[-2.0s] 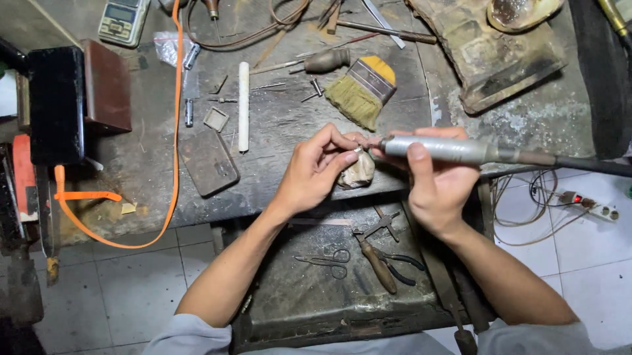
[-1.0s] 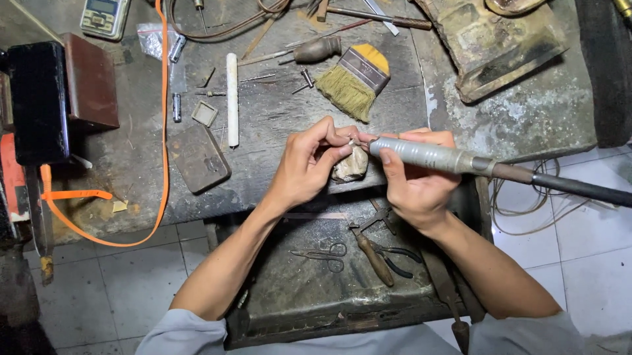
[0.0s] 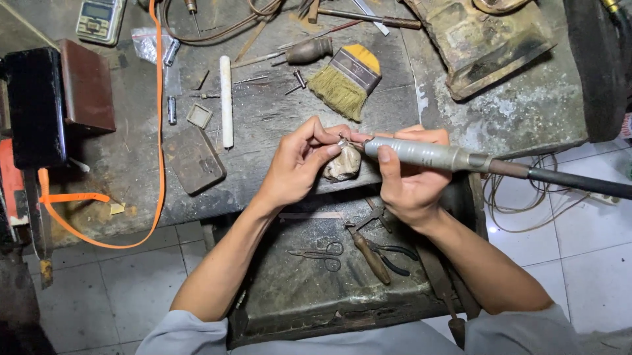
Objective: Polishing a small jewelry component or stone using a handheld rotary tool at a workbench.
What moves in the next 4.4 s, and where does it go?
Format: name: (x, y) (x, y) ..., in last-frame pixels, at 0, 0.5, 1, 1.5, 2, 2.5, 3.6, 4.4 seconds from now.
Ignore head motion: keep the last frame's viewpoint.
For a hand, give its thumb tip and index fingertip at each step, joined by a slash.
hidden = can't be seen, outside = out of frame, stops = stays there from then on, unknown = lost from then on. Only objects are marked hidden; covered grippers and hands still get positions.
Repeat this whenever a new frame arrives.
silver rotary tool handpiece: (427, 155) (435, 160) (439, 160) (428, 159) (428, 157) (424, 157) (422, 156) (421, 153)
left hand: (343, 146)/(338, 146) (341, 151)/(333, 136) (342, 150)/(338, 131) (343, 148)/(343, 139) (343, 146)/(340, 144) (343, 146)/(336, 145) (341, 148)/(333, 147) (348, 147)/(338, 151)
right hand: (384, 144)/(405, 141) (397, 151)/(413, 147) (397, 151)/(412, 144) (390, 152)/(398, 138) (389, 150)/(401, 141) (386, 149)/(401, 142) (384, 147)/(401, 140) (380, 146)/(397, 138)

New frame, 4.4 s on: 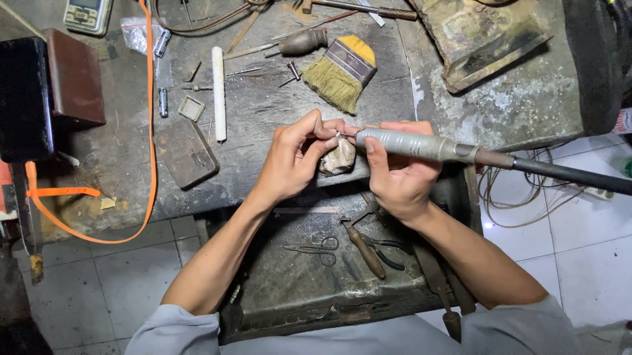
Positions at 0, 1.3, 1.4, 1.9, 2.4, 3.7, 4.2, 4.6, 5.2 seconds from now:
silver rotary tool handpiece: (416, 145) (416, 143) (416, 143) (427, 147) (438, 148) (447, 154) (447, 156) (443, 163) (427, 165)
small silver ring: (338, 134) (338, 134) (339, 134) (337, 135) (338, 135) (295, 149) stops
white wax candle stick: (218, 94) (218, 94) (218, 94) (218, 94) (218, 94) (218, 94) (218, 94) (220, 93) (260, 110)
left hand: (342, 139)/(332, 144) (343, 140)/(334, 143) (342, 139)/(334, 142) (337, 137)/(334, 136) (332, 138)/(330, 135) (302, 161)/(302, 151) (227, 120)/(207, 105) (235, 115)/(212, 106) (260, 136)/(257, 126)
right hand: (375, 139)/(392, 130) (363, 136)/(382, 128) (365, 137)/(383, 129) (384, 138)/(400, 129) (400, 139)/(409, 131) (421, 145)/(413, 135) (422, 149)/(419, 138) (415, 159)/(413, 146) (394, 161)/(399, 150)

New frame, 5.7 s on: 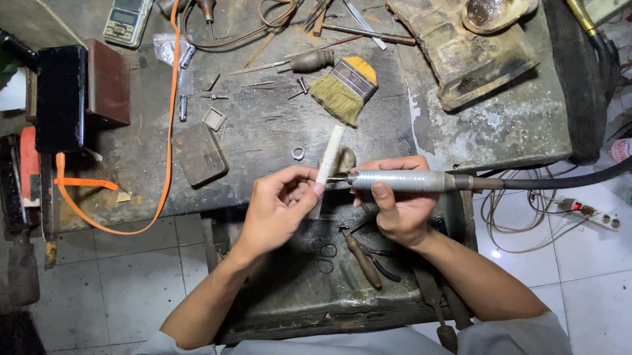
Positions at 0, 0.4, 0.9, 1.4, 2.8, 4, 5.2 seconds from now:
silver rotary tool handpiece: (411, 180) (417, 175) (421, 161) (415, 158) (408, 160) (409, 151) (405, 160)
small silver ring: (298, 154) (298, 154) (329, 142) (341, 145) stops
white wax candle stick: (326, 171) (260, 129) (229, 115) stops
left hand: (320, 188)/(323, 183) (261, 145)/(257, 131) (326, 149)/(328, 130) (336, 145)/(341, 139) (342, 147)/(335, 146) stops
right hand: (374, 181)/(381, 168) (383, 171)/(391, 160) (388, 156)/(402, 146) (379, 150)/(390, 141) (366, 152)/(387, 143) (365, 148)/(385, 138) (361, 153)/(382, 143)

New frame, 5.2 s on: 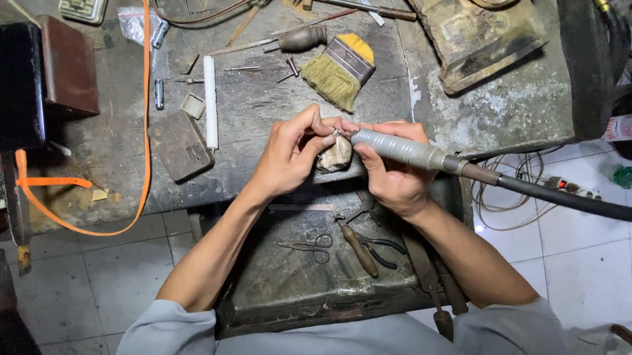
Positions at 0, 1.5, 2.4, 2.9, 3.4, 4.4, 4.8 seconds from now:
silver rotary tool handpiece: (407, 151) (411, 147) (411, 142) (430, 151) (434, 150) (429, 148) (428, 148)
small silver ring: (336, 133) (335, 135) (335, 133) (336, 134) (332, 134) (324, 134) (323, 134)
left hand: (339, 138)/(331, 137) (337, 139)/(330, 137) (338, 139)/(331, 137) (331, 137)/(328, 134) (335, 142)/(324, 123) (340, 142)/(312, 123) (338, 143)/(313, 122)
right hand: (359, 144)/(381, 132) (364, 138)/(385, 130) (366, 137)/(386, 131) (379, 144)/(395, 134) (386, 143)/(402, 134) stops

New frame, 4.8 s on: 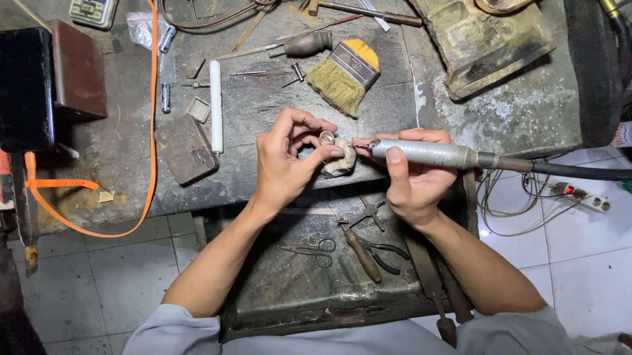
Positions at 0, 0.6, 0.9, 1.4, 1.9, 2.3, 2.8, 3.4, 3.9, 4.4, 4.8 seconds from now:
silver rotary tool handpiece: (433, 154) (436, 152) (436, 153) (435, 153) (438, 153) (440, 152) (437, 156) (435, 158) (432, 159) (424, 170) (420, 178)
small silver ring: (327, 138) (332, 135) (332, 135) (333, 135) (322, 134) (303, 132) stops
white wax candle stick: (216, 106) (216, 106) (216, 106) (216, 106) (216, 106) (216, 106) (217, 105) (223, 110) (225, 115) (307, 149) (328, 165)
left hand: (342, 148)/(317, 127) (336, 142)/(330, 125) (336, 140)/(333, 122) (329, 140)/(331, 122) (321, 139)/(320, 120) (308, 154)/(311, 146) (247, 135)/(234, 117) (221, 126)/(209, 109) (238, 131)/(215, 123) (299, 168)/(300, 142) (323, 179)/(326, 155)
right hand: (390, 146)/(402, 140) (393, 146)/(405, 136) (392, 145)/(405, 138) (391, 145)/(403, 137) (390, 144)/(401, 136) (392, 145)/(401, 135) (390, 146)/(400, 139) (389, 149)/(399, 142) (389, 149)/(401, 141) (384, 167)/(396, 155) (380, 177)/(394, 164)

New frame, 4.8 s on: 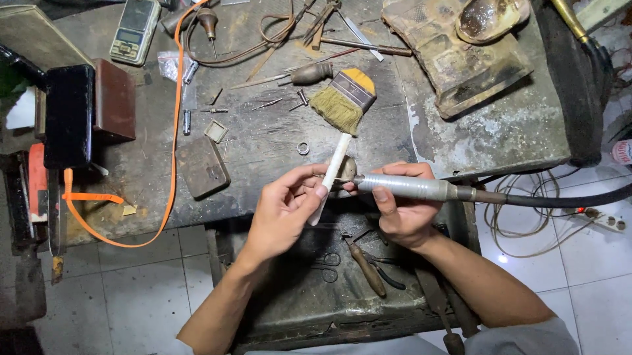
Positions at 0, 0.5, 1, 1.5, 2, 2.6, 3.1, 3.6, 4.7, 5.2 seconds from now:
silver rotary tool handpiece: (413, 187) (421, 177) (420, 161) (415, 162) (412, 162) (412, 159) stops
small silver ring: (303, 149) (303, 149) (339, 152) stops
white wax candle stick: (330, 178) (251, 131) (242, 125) stops
left hand: (325, 190)/(327, 169) (286, 154)/(290, 137) (335, 152)/(340, 139) (335, 153)/(335, 151) stops
right hand: (376, 187)/(390, 175) (382, 172)/(396, 160) (384, 154)/(396, 142) (383, 155)/(396, 150) (378, 155)/(392, 149) (379, 153)/(392, 147) (378, 153)/(392, 149) (373, 153)/(391, 147) (367, 156)/(387, 147) (367, 156)/(387, 145)

